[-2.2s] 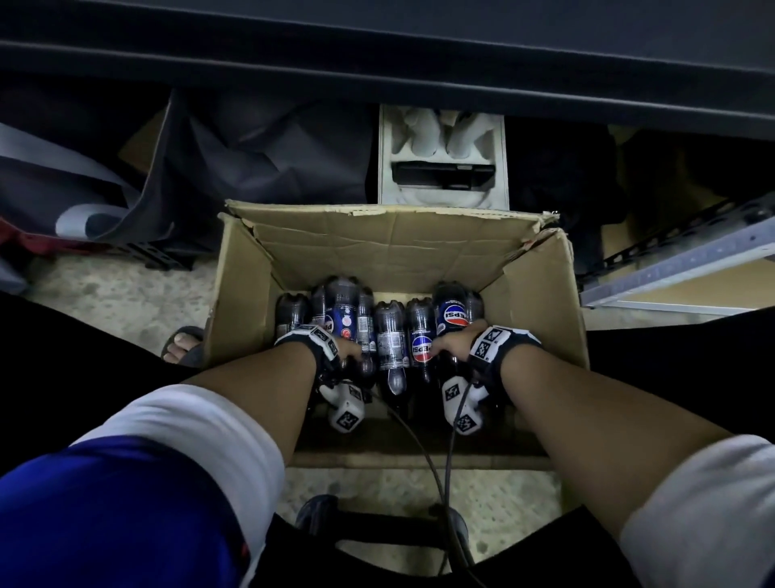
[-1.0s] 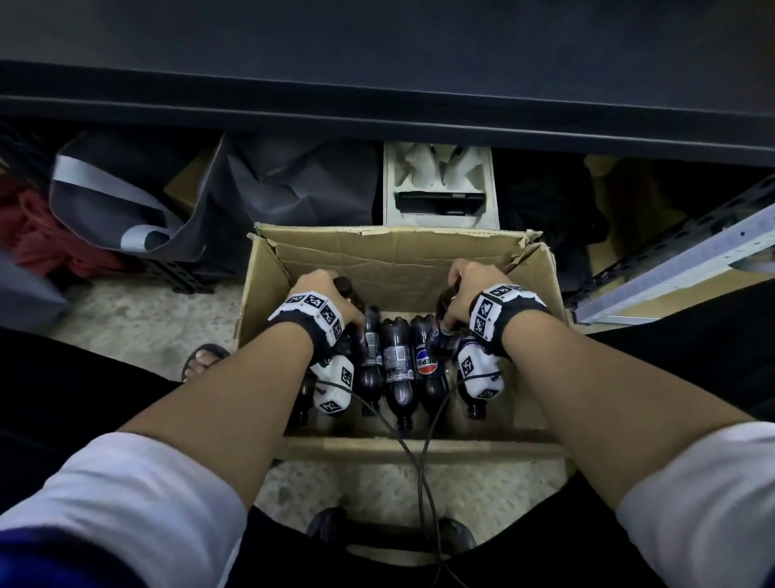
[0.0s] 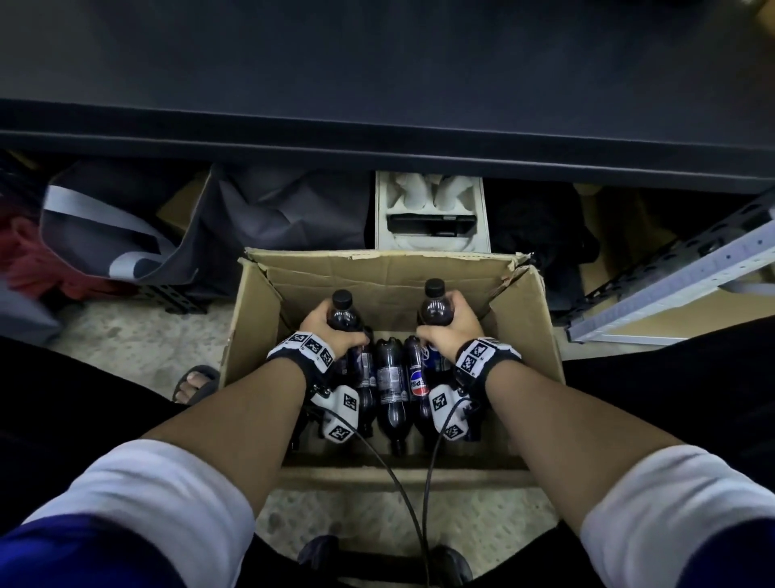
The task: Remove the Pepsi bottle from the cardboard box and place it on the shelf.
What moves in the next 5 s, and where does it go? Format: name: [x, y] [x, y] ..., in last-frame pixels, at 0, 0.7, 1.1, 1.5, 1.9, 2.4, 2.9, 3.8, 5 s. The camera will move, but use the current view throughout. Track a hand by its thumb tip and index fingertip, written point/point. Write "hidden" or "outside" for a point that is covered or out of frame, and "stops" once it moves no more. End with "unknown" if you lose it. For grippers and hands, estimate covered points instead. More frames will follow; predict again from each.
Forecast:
Pepsi bottle: [344, 325] [354, 221] outside outside outside outside outside outside outside
Pepsi bottle: [435, 320] [468, 223] outside outside outside outside outside outside outside
left hand: [367, 339]/[353, 312] [396, 210]/[372, 184] outside outside outside outside outside outside outside
right hand: [417, 331]/[432, 308] [442, 205]/[467, 185] outside outside outside outside outside outside outside

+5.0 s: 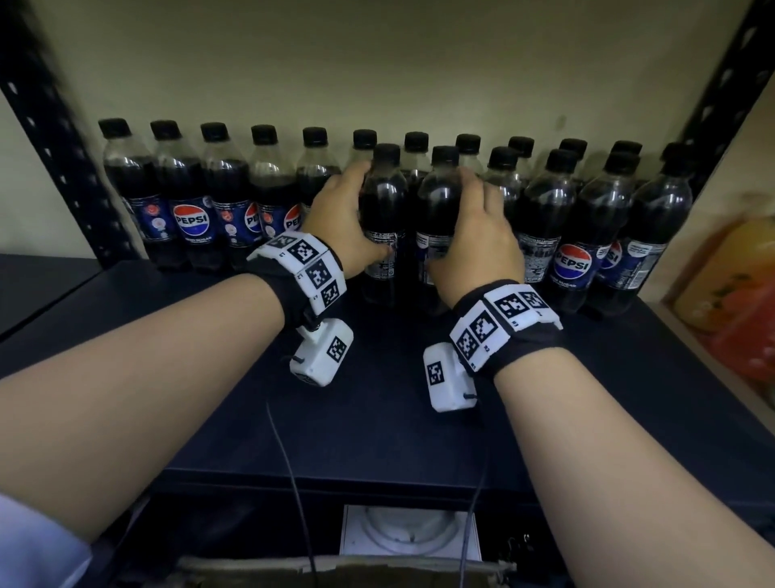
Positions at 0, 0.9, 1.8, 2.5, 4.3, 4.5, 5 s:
left hand: [392, 252]/[371, 167] [402, 239]/[374, 171] [338, 356]/[307, 278] outside outside outside outside
right hand: [435, 263]/[463, 174] [458, 217]/[461, 178] [438, 364]/[475, 277] outside outside outside outside

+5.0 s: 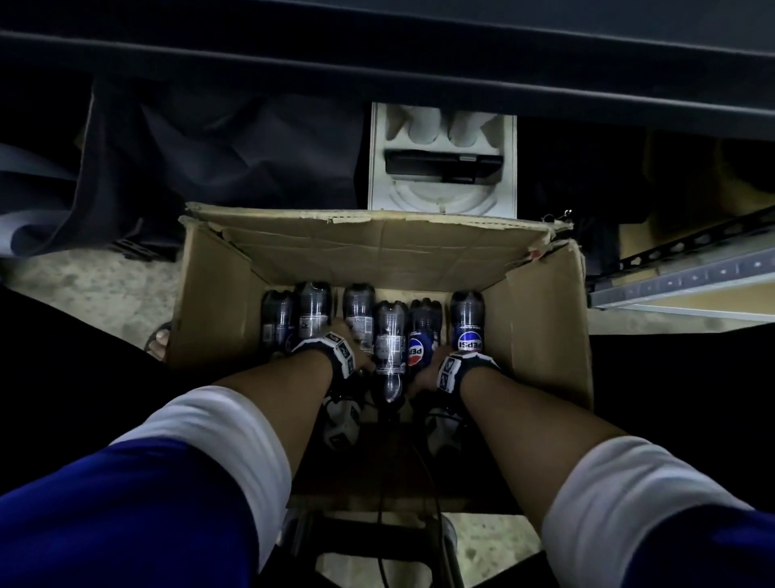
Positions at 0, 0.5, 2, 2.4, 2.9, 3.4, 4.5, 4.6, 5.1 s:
Pepsi bottle: [360, 332] [368, 334] [350, 296] [386, 290] [335, 229] hidden hidden hidden hidden
Pepsi bottle: [421, 346] [432, 340] [447, 295] [472, 308] [528, 206] hidden hidden hidden hidden
left hand: [375, 363]/[334, 321] [391, 368]/[342, 328] [374, 309]/[346, 282] [403, 314]/[389, 276] [357, 276]/[341, 191] unknown
right hand: [415, 380]/[434, 365] [410, 368]/[452, 349] [425, 309]/[447, 270] [444, 308]/[492, 230] [467, 218]/[530, 93] unknown

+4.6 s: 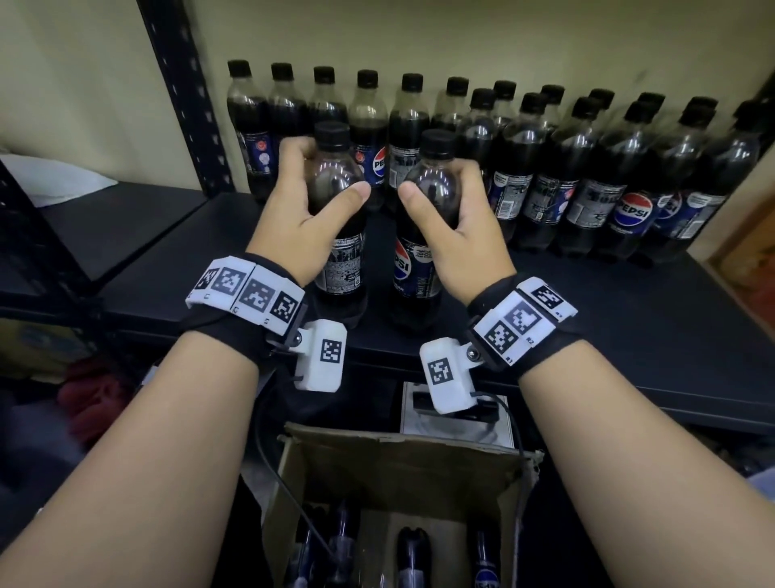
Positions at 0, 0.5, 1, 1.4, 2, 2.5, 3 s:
Pepsi bottle: [338, 227] [341, 230] [364, 208] [375, 180] [382, 158] stops
Pepsi bottle: [425, 232] [425, 235] [420, 212] [424, 183] [426, 165] [423, 159] [424, 154]
left hand: [361, 185]/[333, 155] [367, 230]/[325, 142] [388, 207]/[349, 131] [395, 179]/[374, 122] [400, 166]/[373, 111] [391, 168]/[363, 112] [399, 170]/[370, 110]
right hand: [409, 187]/[429, 175] [406, 222]/[453, 149] [408, 202]/[444, 140] [414, 175]/[445, 124] [416, 171]/[441, 118] [418, 165]/[444, 111] [426, 158]/[442, 130]

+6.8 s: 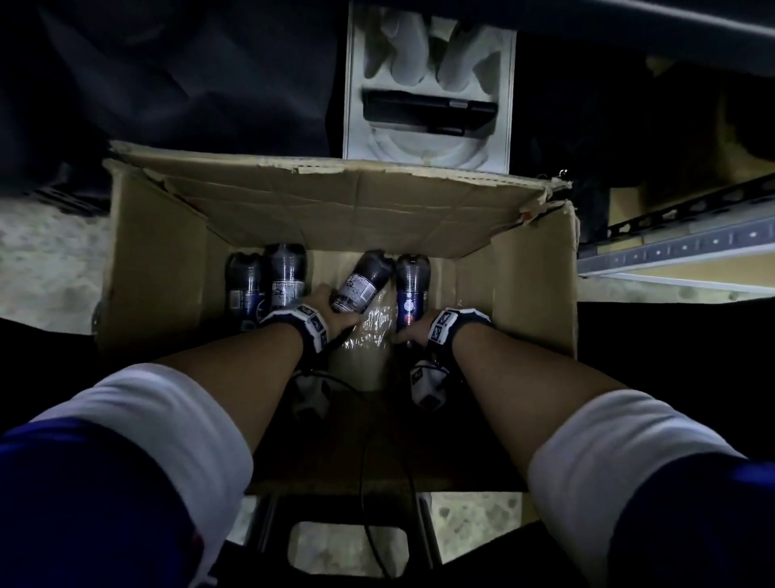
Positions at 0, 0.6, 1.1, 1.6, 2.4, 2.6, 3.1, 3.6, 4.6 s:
Pepsi bottle: [356, 292] [347, 293] [321, 337] [309, 301] [313, 291] [307, 284] [241, 306] hidden hidden
Pepsi bottle: [411, 306] [410, 313] [410, 322] [414, 297] [410, 277] [410, 269] [438, 267] [607, 230] hidden
left hand: [364, 317]/[336, 295] [354, 320]/[315, 282] [316, 340]/[302, 315] [331, 329]/[311, 283] [340, 309]/[311, 270] [332, 301]/[308, 261] [279, 311]/[260, 264] unknown

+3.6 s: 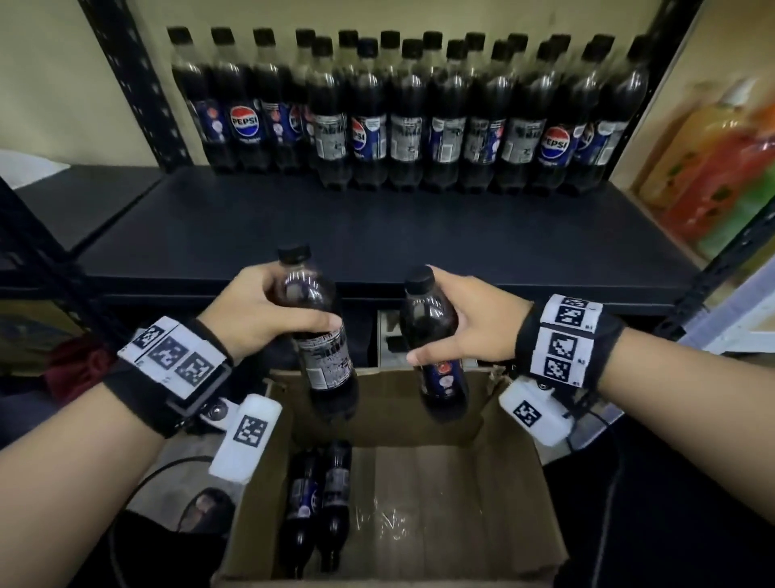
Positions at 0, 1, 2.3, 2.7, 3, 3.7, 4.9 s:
Pepsi bottle: [317, 333] [212, 146] [241, 157] [243, 131] [233, 117] [240, 111] [239, 102]
Pepsi bottle: [434, 346] [343, 138] [321, 153] [286, 128] [273, 114] [281, 107] [278, 102]
left hand: [336, 327]/[324, 299] [247, 124]/[218, 101] [259, 169]/[228, 101] [258, 139]/[229, 83] [249, 128]/[215, 72] [256, 111]/[221, 68] [251, 122]/[226, 89]
right hand: [405, 356]/[397, 290] [292, 107]/[315, 71] [318, 158]/[320, 101] [279, 136]/[288, 81] [263, 130]/[277, 82] [270, 120]/[291, 64] [306, 127]/[316, 85]

